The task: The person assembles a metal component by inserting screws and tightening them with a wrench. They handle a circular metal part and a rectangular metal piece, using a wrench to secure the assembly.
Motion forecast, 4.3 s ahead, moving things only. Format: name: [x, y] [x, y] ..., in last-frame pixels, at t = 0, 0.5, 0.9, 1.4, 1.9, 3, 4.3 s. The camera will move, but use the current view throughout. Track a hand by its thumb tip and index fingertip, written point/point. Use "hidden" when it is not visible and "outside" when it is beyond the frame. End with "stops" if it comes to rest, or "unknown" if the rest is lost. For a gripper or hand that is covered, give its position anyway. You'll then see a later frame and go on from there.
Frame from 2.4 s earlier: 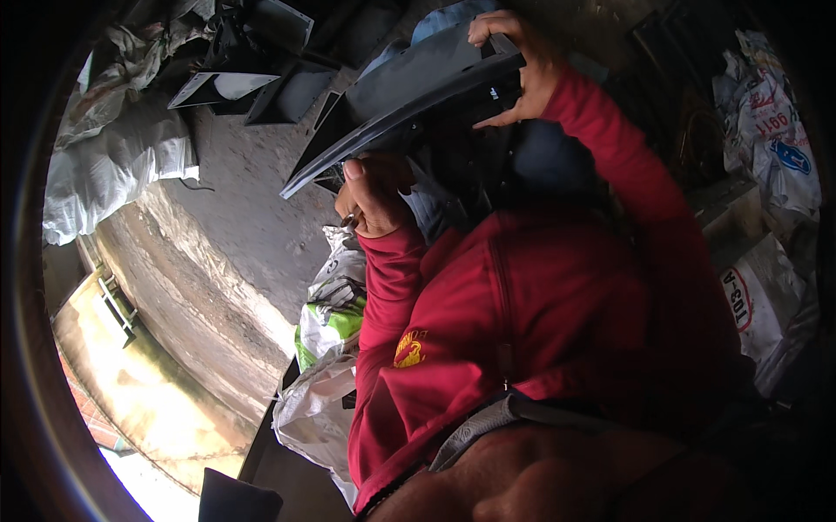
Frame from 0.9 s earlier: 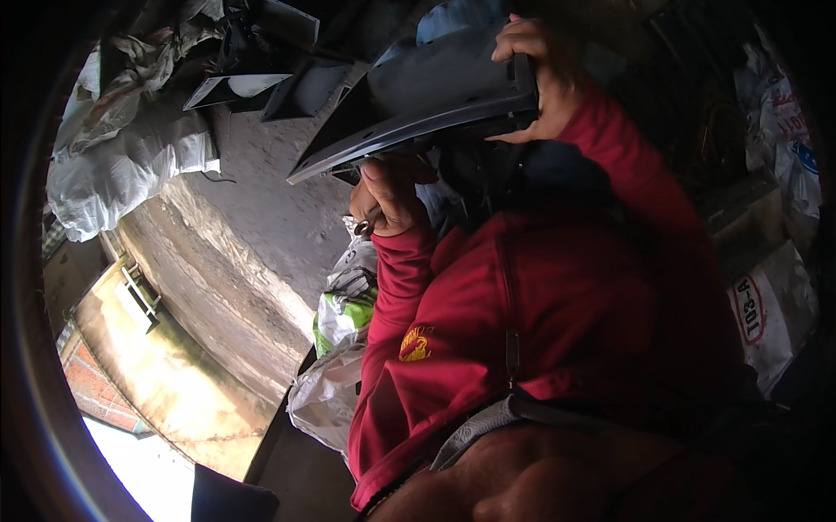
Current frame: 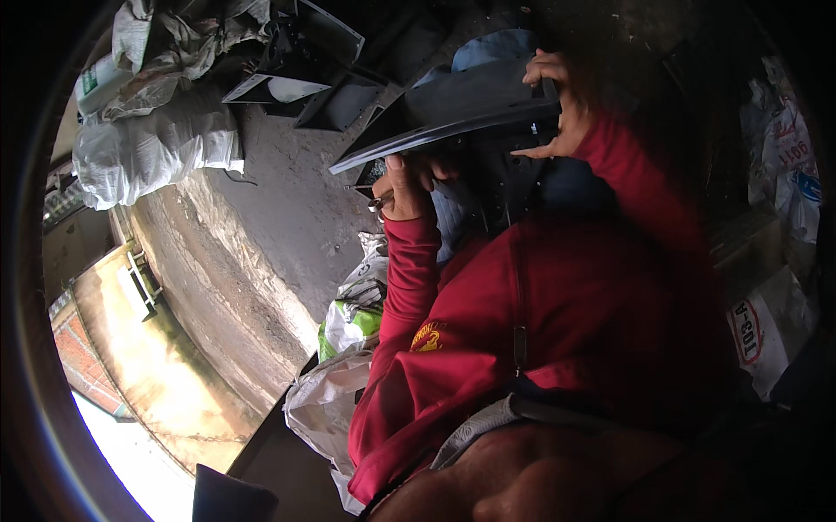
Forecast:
assembled black metal hopper with round flange: [464, 130] [484, 37] outside [276, 10] outside hidden hidden
rectangular black metal housing: hidden hidden hidden hidden hidden [661, 140] [464, 152]
silver combination wrench: [380, 202] [400, 164] [449, 156] [416, 140] [413, 141] [419, 155] [289, 342]
left hand: [374, 168]/[425, 186] [399, 142]/[428, 140] [411, 111]/[439, 101] [414, 121]/[433, 109] [414, 123]/[435, 113] [390, 114]/[409, 108] [302, 342]/[309, 339]
right hand: [519, 140]/[530, 76] [552, 35]/outside outside outside/[305, 16] outside [645, 138]/[661, 133] [473, 163]/[436, 147]

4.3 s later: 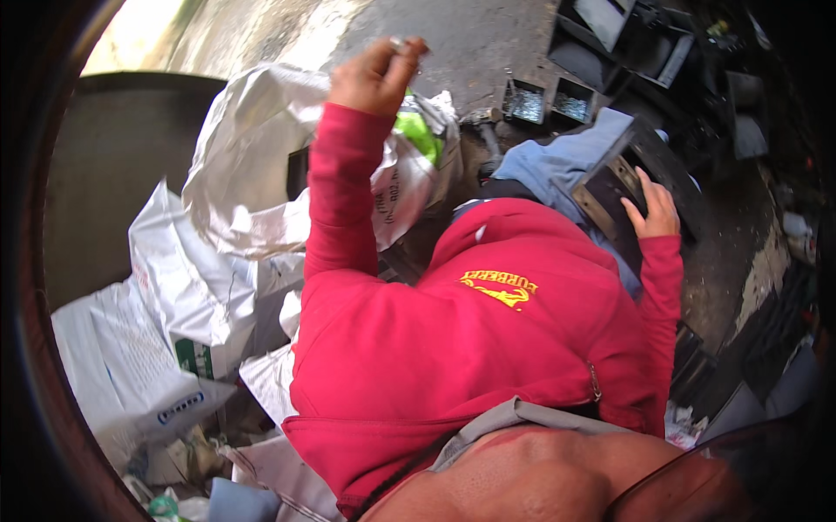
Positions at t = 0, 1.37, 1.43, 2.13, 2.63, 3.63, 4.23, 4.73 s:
rectangular black metal housing: [634, 189] [632, 194] [644, 199] [636, 219] [628, 222] [619, 214] [612, 220] [603, 237]
black metal part with circular slotted flange: [298, 172] [286, 92] [316, 60] [679, 183] [665, 170] [675, 185] [673, 199] [660, 245]
silver combination wrench: [398, 47] [135, 133] [132, 98] [626, 96] [618, 134] [616, 146] [546, 22] hidden
left hand: [416, 63]/[402, 72] [184, 130]/[181, 95] [185, 75]/[195, 40] [645, 131]/[632, 117] [598, 177]/[634, 124] [607, 172]/[643, 125] [570, 39]/[576, 40] [560, 113]/[557, 114]
right hand: [625, 198]/[636, 167] [651, 239]/[687, 200] [642, 221]/[685, 182] [679, 223]/[697, 200] [662, 245]/[703, 202] [658, 246]/[701, 217] [655, 258]/[694, 228] [667, 278]/[692, 255]

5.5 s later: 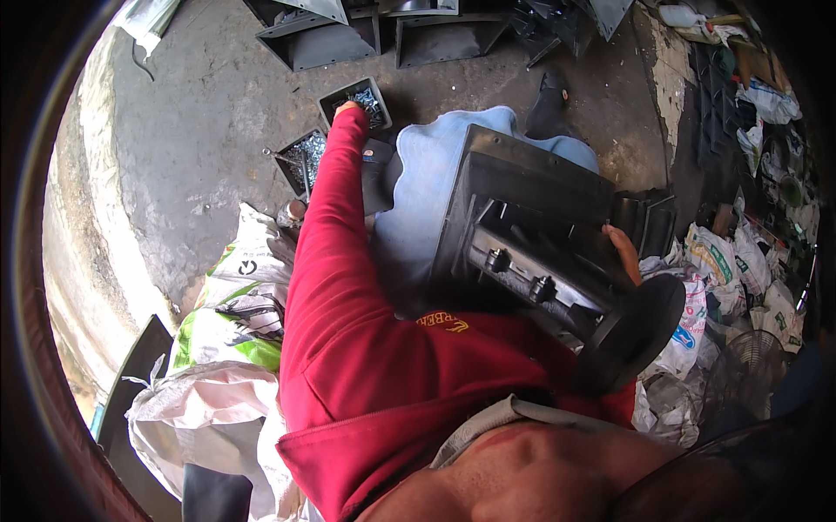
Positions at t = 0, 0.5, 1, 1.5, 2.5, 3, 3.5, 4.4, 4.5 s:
rectangular black metal housing: [522, 209] [498, 252] [487, 246] stops
black metal part with circular slotted flange: [575, 294] [579, 264] [593, 312] stops
silver combination wrench: hidden [337, 93] [518, 362] [534, 340] [467, 341] stops
handful of silver screws: hidden [350, 105] hidden hidden [551, 304] [541, 320] [512, 319] [486, 315] [491, 319]
left hand: [364, 116]/[361, 111] [353, 96]/[354, 103] [517, 373]/[534, 366] [528, 348]/[556, 332] [318, 164]/[309, 148] [337, 150]/[327, 145] [311, 150]/[310, 145] [484, 341]/[507, 328] [484, 342]/[504, 331]
right hand: [601, 255]/[607, 231] [609, 259]/[617, 239] [549, 313]/[508, 319] [548, 296]/[523, 293] [558, 290]/[544, 269] [565, 295]/[538, 282] [525, 304]/[487, 287] [500, 288]/[460, 290] [503, 293]/[467, 295]

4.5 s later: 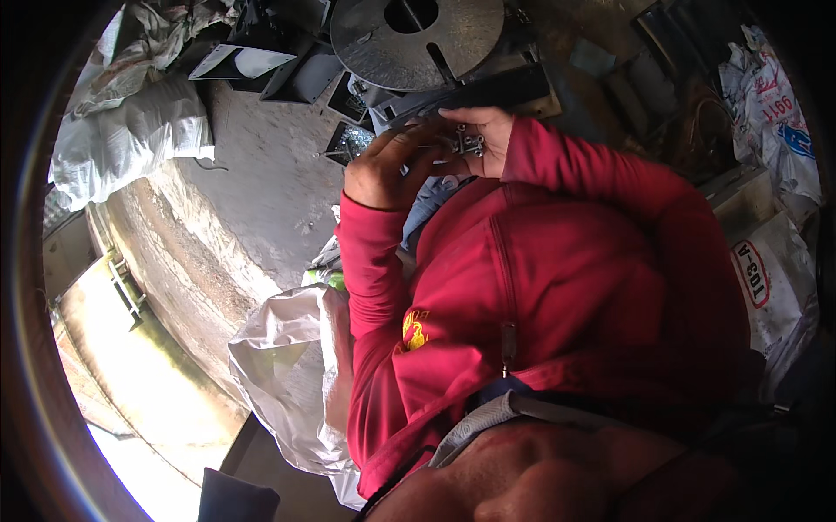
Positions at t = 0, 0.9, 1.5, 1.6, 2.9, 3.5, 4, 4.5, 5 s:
rectangular black metal housing: [470, 94] [470, 94] [470, 94] [470, 94] [484, 95] [490, 99] [500, 100] [502, 88] [506, 82]
single silver hex screw: hidden hidden hidden hidden [378, 125] [388, 108] hidden hidden hidden
left hand: [439, 155]/[441, 131] [447, 141]/[448, 127] [422, 148]/[417, 135] [420, 151]/[418, 138] [382, 132]/[370, 118] [388, 116]/[373, 113] [391, 118]/[386, 109] [390, 115]/[378, 108] [392, 114]/[378, 108]
right hand: [444, 110]/[416, 130] [438, 92]/[421, 138] [431, 133]/[420, 137] [430, 143]/[424, 142] [413, 101]/[418, 115] [412, 98]/[426, 111] [409, 104]/[421, 114] stops

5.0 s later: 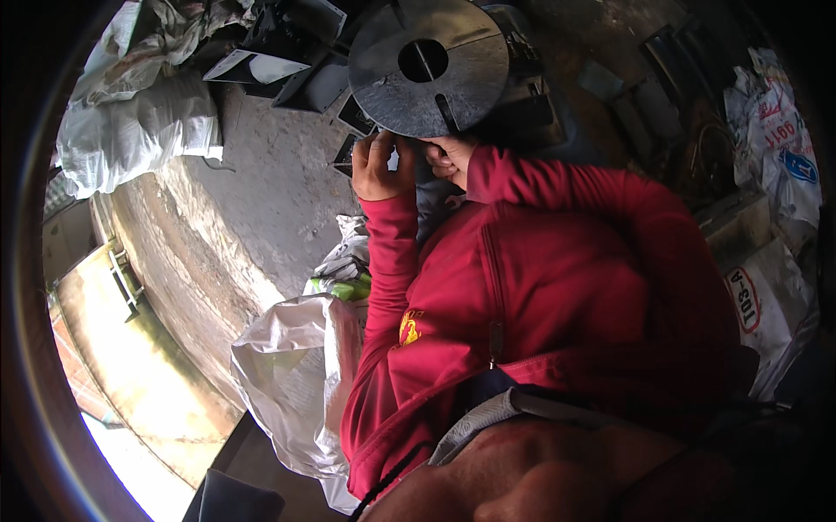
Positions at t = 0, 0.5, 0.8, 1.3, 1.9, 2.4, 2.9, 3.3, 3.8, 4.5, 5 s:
rectangular black metal housing: [512, 111] [503, 93] [502, 90] [504, 95] [500, 91] [518, 125] [510, 128] [509, 128] [487, 131] [495, 128] [496, 127]
black metal part with circular slotted flange: [427, 70] [412, 76] [411, 73] [410, 79] [405, 80] [442, 74] [445, 69] [444, 67] [447, 66] [452, 61] [451, 61]
right hand: [418, 131]/[430, 146] [402, 128]/[422, 156] [402, 126]/[421, 153] [400, 127]/[421, 155] [404, 129]/[413, 150] [429, 125]/[431, 144] [425, 128]/[434, 139] stops

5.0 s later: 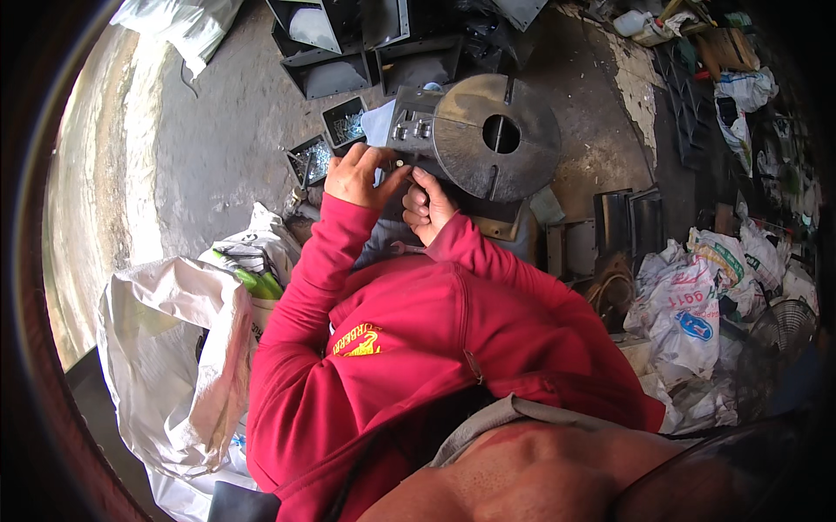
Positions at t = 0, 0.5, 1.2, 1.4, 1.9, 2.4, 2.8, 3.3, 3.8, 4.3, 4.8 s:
rectangular black metal housing: [473, 206] [493, 175] [484, 179] [482, 174] [474, 201] [452, 204] [450, 193] [449, 187] [461, 190] stops
black metal part with circular slotted flange: [481, 137] [435, 135] [421, 131] [416, 131] [470, 137] [478, 139] [479, 132] [484, 131] [490, 133] [486, 139] [485, 139]
silver combination wrench: [412, 245] [412, 245] [412, 245] [412, 245] [412, 245] [377, 226] [347, 211] [362, 251] [390, 223] [411, 207] [379, 205]
left hand: [395, 169]/[394, 160] [378, 170]/[373, 161] [372, 168]/[365, 152] [370, 172]/[365, 155] [391, 170]/[389, 158] [409, 251]/[410, 244] [359, 239]/[360, 234] [364, 257]/[372, 245] [394, 202]/[397, 201] [406, 184]/[411, 198] [390, 185]/[392, 202]
right hand: [419, 169]/[414, 181] [397, 176]/[397, 190] [393, 165]/[378, 177] [387, 172]/[390, 191] [418, 169]/[425, 186] [419, 168]/[407, 178] [422, 166]/[432, 192] [424, 167]/[430, 188] [427, 169]/[421, 185] [427, 168]/[437, 200] [423, 170]/[411, 183]

